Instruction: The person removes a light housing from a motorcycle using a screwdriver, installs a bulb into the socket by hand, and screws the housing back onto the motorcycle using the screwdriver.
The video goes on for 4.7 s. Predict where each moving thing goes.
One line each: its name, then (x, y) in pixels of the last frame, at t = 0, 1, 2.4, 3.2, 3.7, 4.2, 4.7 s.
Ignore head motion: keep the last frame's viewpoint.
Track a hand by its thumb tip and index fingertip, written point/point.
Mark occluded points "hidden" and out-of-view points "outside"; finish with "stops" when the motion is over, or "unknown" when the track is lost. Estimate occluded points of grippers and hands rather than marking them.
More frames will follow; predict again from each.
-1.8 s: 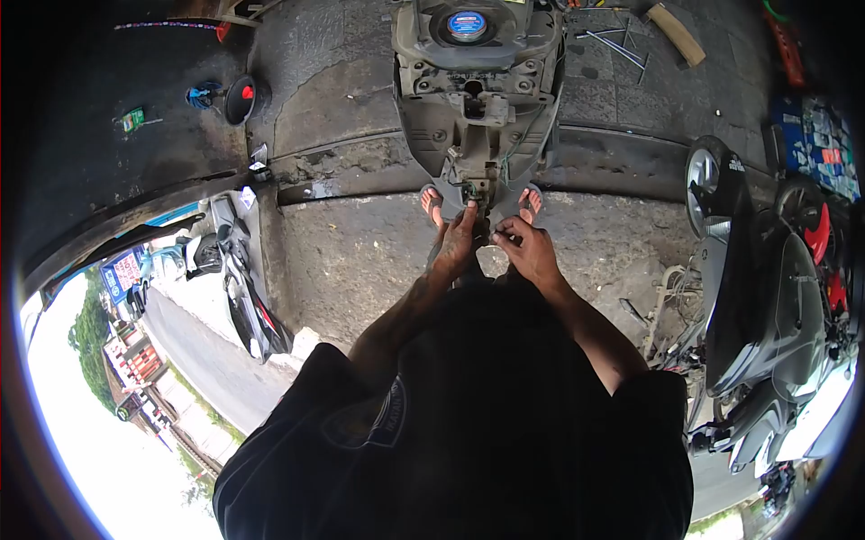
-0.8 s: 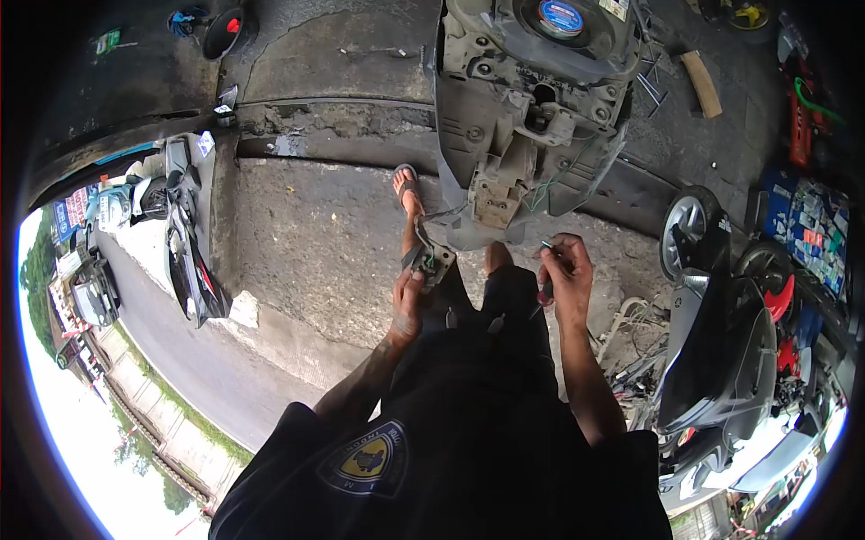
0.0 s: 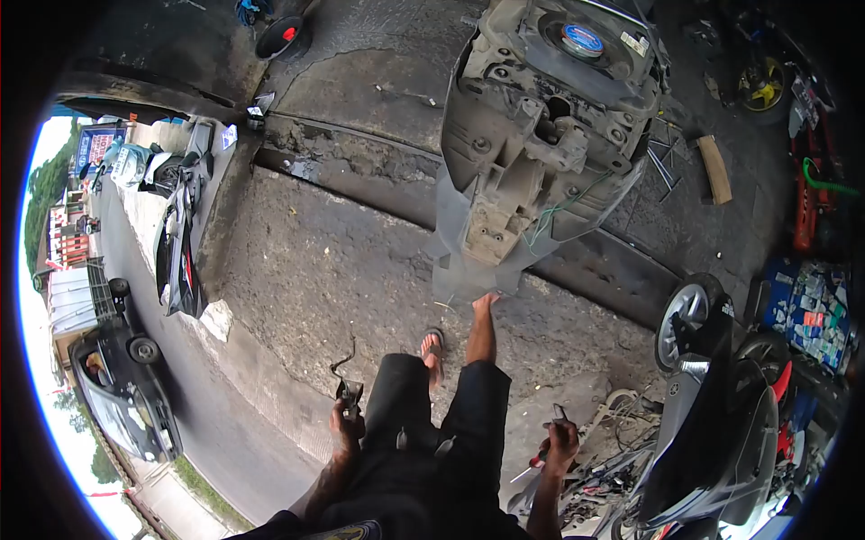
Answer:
light housing with bulb socket and wire: (349, 397) (363, 435) (482, 259) (487, 251) (482, 248) (479, 243) (476, 242)
red and black screwdriver: (537, 460) (509, 473) (556, 342) (519, 327) hidden hidden hidden
small silver screw: (561, 412) hidden (533, 268) (500, 241) hidden hidden hidden
left hand: (354, 411)/(342, 399) (361, 439)/(367, 444) (480, 275)/(474, 288) (488, 262)/(475, 285) (486, 261)/(472, 279) (482, 256)/(468, 280) (476, 251)/(470, 268)
right hand: (553, 427)/(556, 423) (513, 443)/(517, 442) (537, 271)/(539, 263) (505, 243)/(510, 241) (500, 238)/(510, 237) (499, 243)/(509, 235) (490, 237)/(502, 235)

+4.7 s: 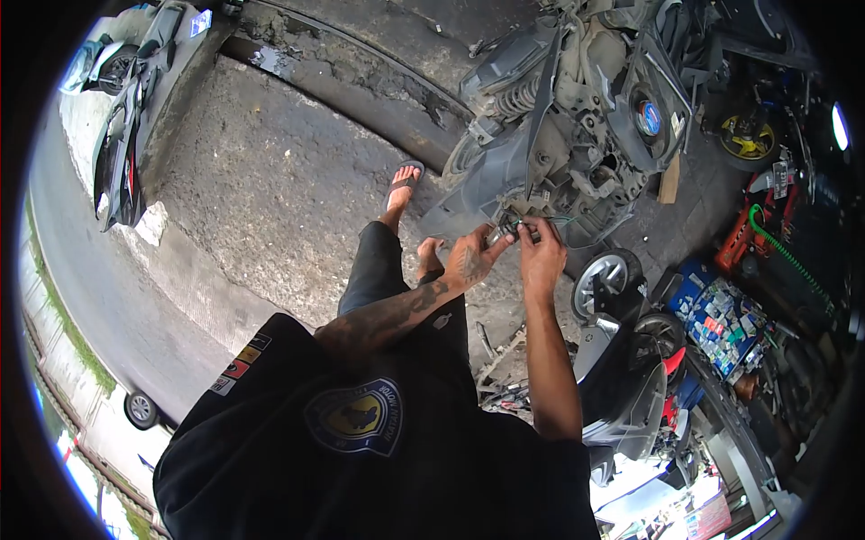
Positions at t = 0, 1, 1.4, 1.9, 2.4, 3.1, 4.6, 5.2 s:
left hand: (513, 235)/(492, 237) (509, 239)/(495, 226) (512, 239)/(496, 227) (506, 234)/(495, 236) (465, 254)/(472, 245) (457, 328)/(488, 273) (507, 242)/(488, 235) (510, 240)/(487, 240)
right hand: (522, 224)/(529, 223) (526, 220)/(535, 212) (522, 226)/(531, 216) (510, 256)/(520, 252) (480, 278)/(485, 272) (462, 322)/(464, 311) (520, 212)/(525, 208) (522, 205)/(529, 201)

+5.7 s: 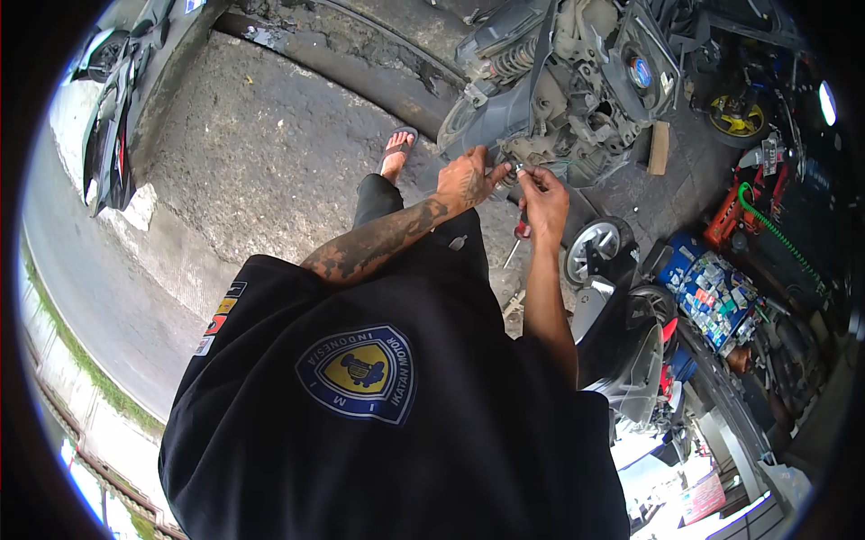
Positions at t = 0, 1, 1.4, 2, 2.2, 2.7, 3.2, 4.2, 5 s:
light housing with bulb socket and wire: (511, 166) (532, 163) (529, 163) (517, 173) (513, 172) (513, 175) stops
red and black screwdriver: (522, 228) (511, 230) (534, 209) hidden hidden hidden hidden hidden hidden
small silver screw: (519, 169) (529, 189) (540, 148) hidden hidden hidden hidden hidden hidden
left hand: (512, 170)/(485, 165) (542, 172)/(539, 159) (526, 176)/(529, 158) (514, 172)/(498, 165) (509, 168)/(491, 162) (511, 161)/(496, 187) (510, 159)/(494, 185) (510, 159)/(496, 181) (513, 178)/(498, 178)
right hand: (522, 171)/(524, 171) (527, 192)/(529, 190) (543, 147)/(545, 145) (528, 167)/(533, 162) (523, 159)/(526, 157) (520, 163)/(524, 154) (519, 158)/(521, 153) (517, 158)/(526, 154) (516, 162)/(527, 160)

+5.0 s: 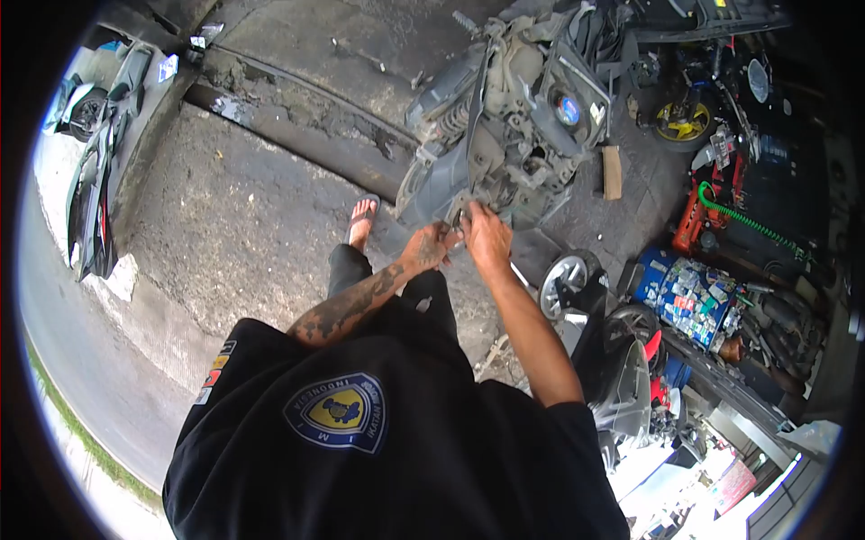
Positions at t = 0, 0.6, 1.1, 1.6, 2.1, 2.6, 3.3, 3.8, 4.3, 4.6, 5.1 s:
red and black screwdriver: hidden (508, 249) (497, 222) (494, 224) (494, 229) (496, 224) (493, 225) (490, 220) (491, 214) (495, 221) (481, 219)
right hand: (464, 218)/(473, 214) (575, 236)/(544, 245) (553, 215)/(527, 220) (512, 223)/(521, 213) (503, 244)/(523, 224) (509, 233)/(530, 216) (508, 235)/(523, 222) (499, 228)/(517, 215) (513, 231)/(525, 208) (508, 226)/(527, 212) (489, 225)/(507, 205)

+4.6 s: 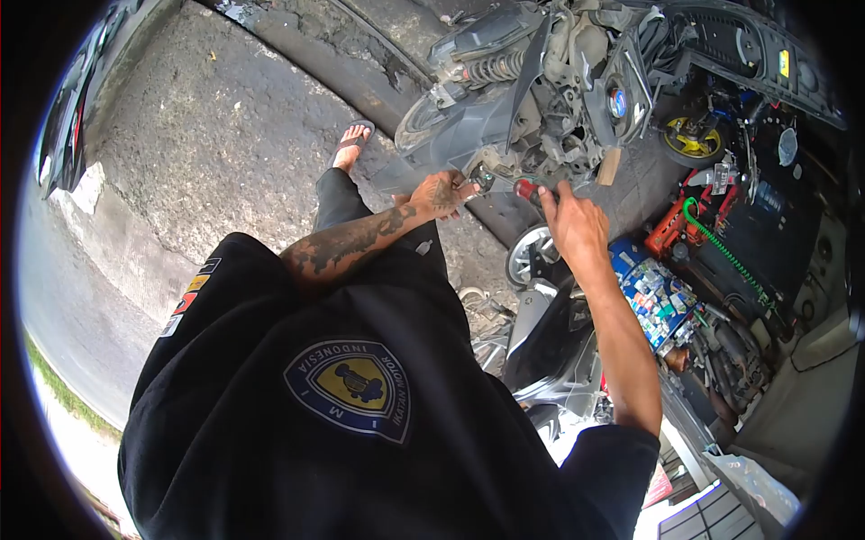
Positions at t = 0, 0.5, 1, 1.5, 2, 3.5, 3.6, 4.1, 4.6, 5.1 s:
right hand: (542, 199)/(562, 191) (532, 197)/(555, 182) (526, 196)/(546, 179) (541, 176)/(561, 180) (532, 198)/(554, 183) (522, 214)/(525, 189) (519, 209)/(527, 191) (528, 209)/(530, 181) (529, 200)/(533, 183) (520, 186)/(533, 168)

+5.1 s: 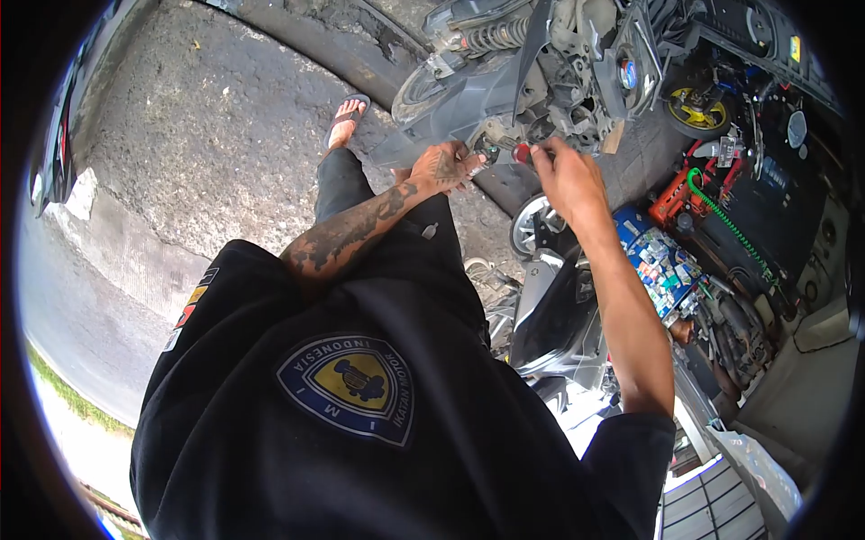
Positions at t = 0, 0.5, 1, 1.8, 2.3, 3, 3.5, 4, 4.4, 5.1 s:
red and black screwdriver: (527, 154) (534, 161) (534, 161) (529, 162) (530, 159) (557, 186) (545, 183) (543, 183) (529, 183) (540, 188)
left hand: (487, 158)/(467, 164) (487, 159)/(466, 165) (484, 161)/(464, 165) (485, 161)/(465, 166) (488, 158)/(466, 166) (486, 168)/(461, 178) (513, 190)/(508, 215) (513, 184)/(511, 207) (518, 163)/(539, 182) (535, 160)/(543, 181)
right hand: (529, 161)/(542, 142) (536, 165)/(556, 149) (548, 167)/(559, 152) (539, 172)/(556, 155) (538, 151)/(552, 151) (558, 204)/(565, 185) (550, 200)/(557, 174) (549, 201)/(555, 175) (534, 194)/(546, 186) (547, 200)/(568, 179)

